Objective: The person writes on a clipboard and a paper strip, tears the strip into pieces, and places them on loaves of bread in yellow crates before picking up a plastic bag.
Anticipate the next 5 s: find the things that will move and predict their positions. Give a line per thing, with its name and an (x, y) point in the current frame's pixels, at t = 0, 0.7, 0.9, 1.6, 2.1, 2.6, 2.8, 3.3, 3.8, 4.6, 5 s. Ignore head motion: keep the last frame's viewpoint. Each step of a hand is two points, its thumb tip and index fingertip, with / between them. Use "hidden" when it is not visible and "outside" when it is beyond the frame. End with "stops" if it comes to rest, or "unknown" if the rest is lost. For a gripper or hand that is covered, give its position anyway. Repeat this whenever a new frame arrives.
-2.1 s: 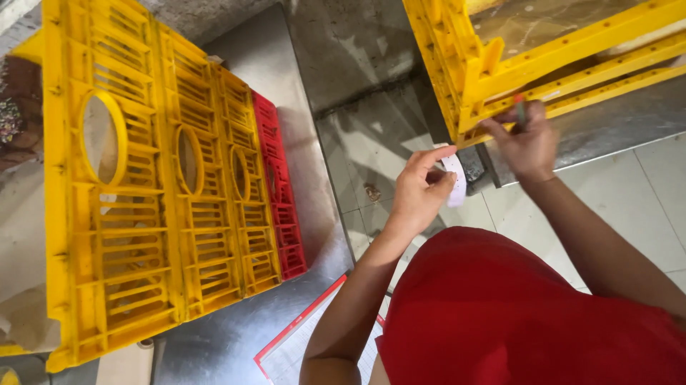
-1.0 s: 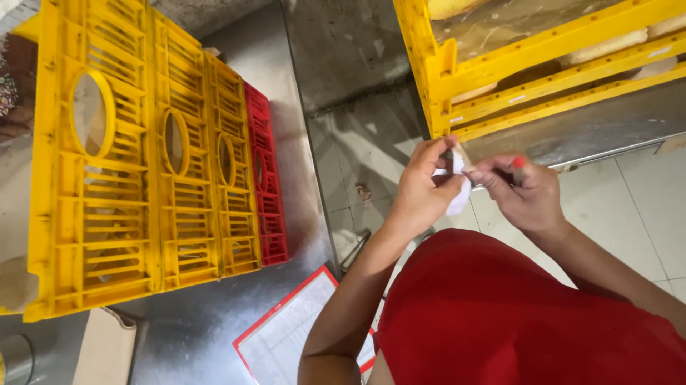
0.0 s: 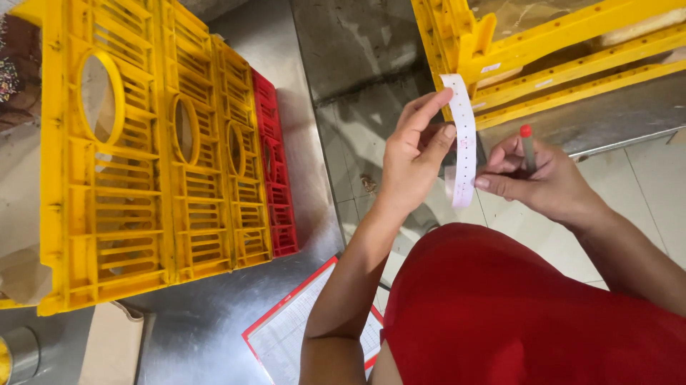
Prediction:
white paper label strip: (465, 139) (346, 238) (305, 296) (288, 297) (285, 305) (285, 304) (286, 304) (287, 305) (278, 305) (338, 252) (388, 205)
pen with red ends: (528, 149) (419, 238) (368, 278) (317, 298) (301, 301) (314, 293) (313, 295) (314, 295) (311, 289) (379, 256) (418, 241)
left hand: (452, 129)/(449, 90) (302, 222)/(269, 209) (257, 290)/(247, 286) (280, 317)/(282, 312) (300, 318)/(279, 303) (302, 319)/(274, 298) (303, 319)/(274, 298) (304, 320)/(276, 300) (287, 313)/(275, 301) (333, 258)/(330, 241) (392, 210)/(390, 196)
right hand: (488, 182)/(497, 165) (413, 274)/(407, 259) (373, 311)/(366, 296) (316, 320)/(319, 310) (293, 295)/(294, 307) (296, 292)/(309, 300) (295, 293)/(308, 300) (296, 294)/(312, 301) (301, 287)/(309, 299) (357, 268)/(351, 247) (410, 232)/(401, 222)

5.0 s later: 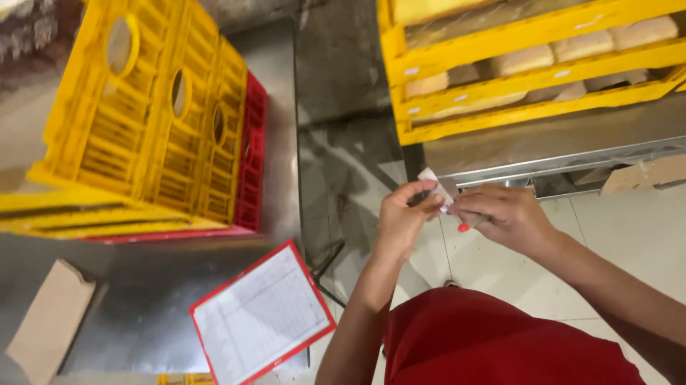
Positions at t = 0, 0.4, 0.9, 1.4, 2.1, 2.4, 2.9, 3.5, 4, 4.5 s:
white paper label strip: (438, 190) (456, 146) (462, 148) (459, 147) (466, 156) (465, 168) (447, 168) (463, 168) (481, 177) (496, 171)
pen with red ends: (472, 221) (588, 58) (630, 34) (544, 194) (534, 187) (520, 192) (512, 208) (528, 208) (539, 201) (547, 196)
left hand: (440, 197)/(437, 185) (456, 150)/(455, 140) (462, 150)/(460, 125) (449, 138)/(454, 118) (467, 160)/(471, 140) (461, 161)/(464, 141) (436, 149)/(436, 131) (456, 155)/(446, 121) (484, 180)/(489, 150) (501, 179)/(504, 143)
right hand: (463, 215)/(456, 202) (546, 69)/(554, 67) (602, 40)/(600, 46) (513, 210)/(523, 200) (504, 207)/(517, 196) (494, 206)/(504, 196) (490, 224)/(498, 216) (502, 221)/(511, 213) (509, 216)/(518, 208) (515, 206)/(510, 183)

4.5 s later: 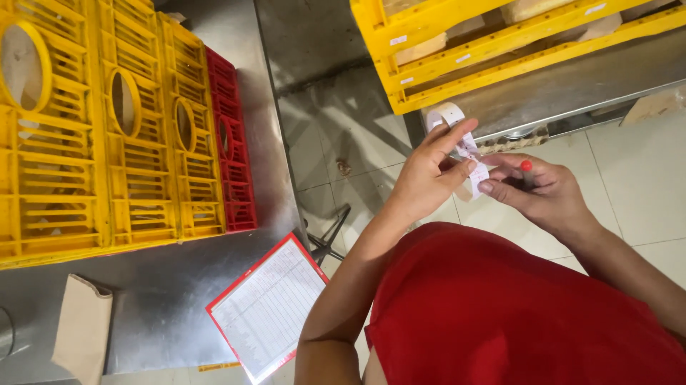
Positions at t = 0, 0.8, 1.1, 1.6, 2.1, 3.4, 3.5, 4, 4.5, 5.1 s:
white paper label strip: (469, 153) (450, 132) (440, 132) (490, 101) (482, 115) (432, 144) (431, 146) (461, 123) (458, 125) (454, 121)
pen with red ends: (527, 175) (595, 69) (595, 17) (551, 103) (535, 131) (573, 58) (563, 46) (521, 133) (534, 153) (532, 165)
left hand: (473, 165)/(475, 122) (454, 144)/(455, 113) (447, 140)/(442, 115) (490, 108)/(488, 88) (491, 122)/(485, 99) (432, 145)/(424, 127) (432, 148)/(422, 128) (458, 132)/(456, 103) (436, 118)/(436, 88) (425, 112)/(430, 91)
right hand: (492, 188)/(486, 162) (558, 77)/(566, 78) (587, 25)/(604, 16) (519, 126)/(519, 115) (506, 142)/(500, 123) (546, 67)/(536, 78) (536, 58)/(528, 64) (485, 154)/(495, 146) (492, 171)/(502, 160) (497, 182)/(506, 172)

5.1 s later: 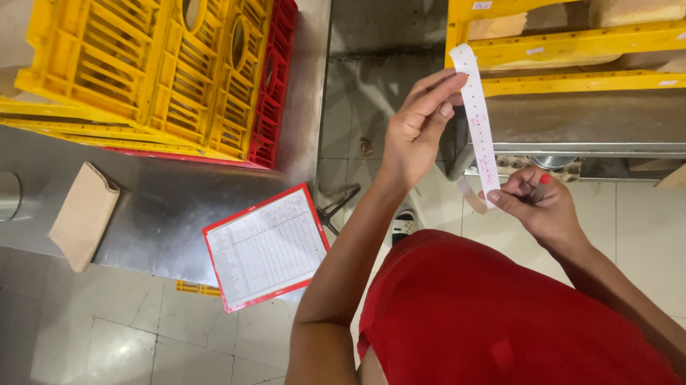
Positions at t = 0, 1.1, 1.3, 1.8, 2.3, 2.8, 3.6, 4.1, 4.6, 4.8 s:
white paper label strip: (477, 123) (489, 155) (488, 151) (462, 160) (439, 152) (470, 129) (433, 100) (431, 92) (440, 86) (453, 65)
pen with red ends: (539, 189) (548, 173) (548, 173) (545, 171) (591, 95) (527, 161) (523, 178) (520, 179) (524, 176) (558, 109)
left hand: (451, 105)/(463, 84) (488, 150)/(493, 136) (490, 158)/(494, 142) (463, 161)/(461, 141) (440, 154)/(437, 134) (459, 132)/(471, 108) (414, 70)/(405, 30) (403, 45)/outside (409, 34)/outside (445, 64)/outside
right hand: (499, 196)/(511, 189) (500, 183)/(509, 173) (503, 176)/(504, 158) (521, 158)/(524, 160) (580, 91)/(588, 89) (486, 169)/(497, 161) (489, 192)/(495, 168) (491, 194)/(495, 172) (498, 192)/(500, 169) (505, 125)/(511, 109)

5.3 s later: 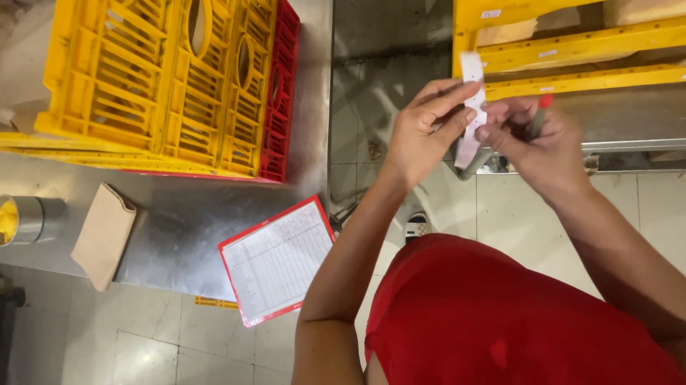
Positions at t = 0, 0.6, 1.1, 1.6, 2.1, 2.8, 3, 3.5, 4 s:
white paper label strip: (473, 110) (444, 183) (363, 172) (244, 267) (246, 235) stops
pen with red ends: (539, 115) (501, 201) (395, 175) (318, 263) (264, 236) (261, 227) (263, 223) (269, 221) (274, 219)
left hand: (471, 116)/(476, 85) (437, 182)/(441, 169) (374, 197)/(369, 182) (195, 257)/(184, 252) (263, 251)/(258, 244) (258, 249)/(228, 227) (257, 245)/(226, 225) (258, 242)/(228, 222) (260, 242)/(229, 220)
right hand: (485, 133)/(488, 113) (475, 197)/(477, 192) (384, 193)/(388, 164) (313, 280)/(315, 275) (264, 253)/(266, 244) (249, 226)/(258, 234) (249, 224)/(261, 233) (256, 222)/(268, 229) (261, 218)/(272, 224)

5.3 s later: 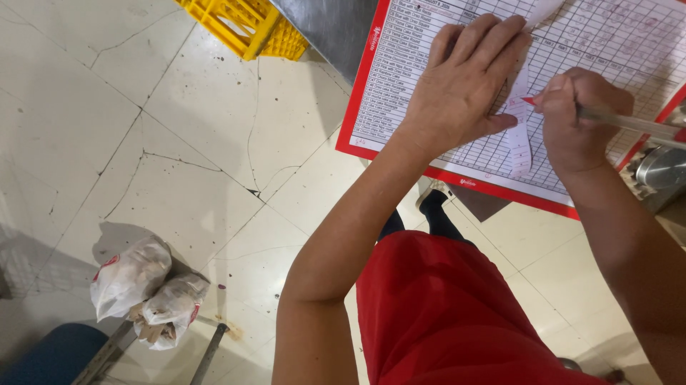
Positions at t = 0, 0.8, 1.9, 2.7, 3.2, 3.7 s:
white paper label strip: (519, 91) outside (608, 124) (671, 62) (487, 206) (408, 216)
pen with red ends: (609, 119) (636, 107) outside (668, 108) (535, 128) hidden
left hand: (509, 122)/(526, 35) (560, 77)/(573, 33) (613, 140)/(602, 115) (639, 107)/(666, 82) (507, 256)/(485, 208) (378, 205)/(376, 194)
right hand: (563, 87)/(548, 106) (561, 120)/(574, 112) outside outside (476, 168)/(466, 162) (446, 229)/(431, 245)

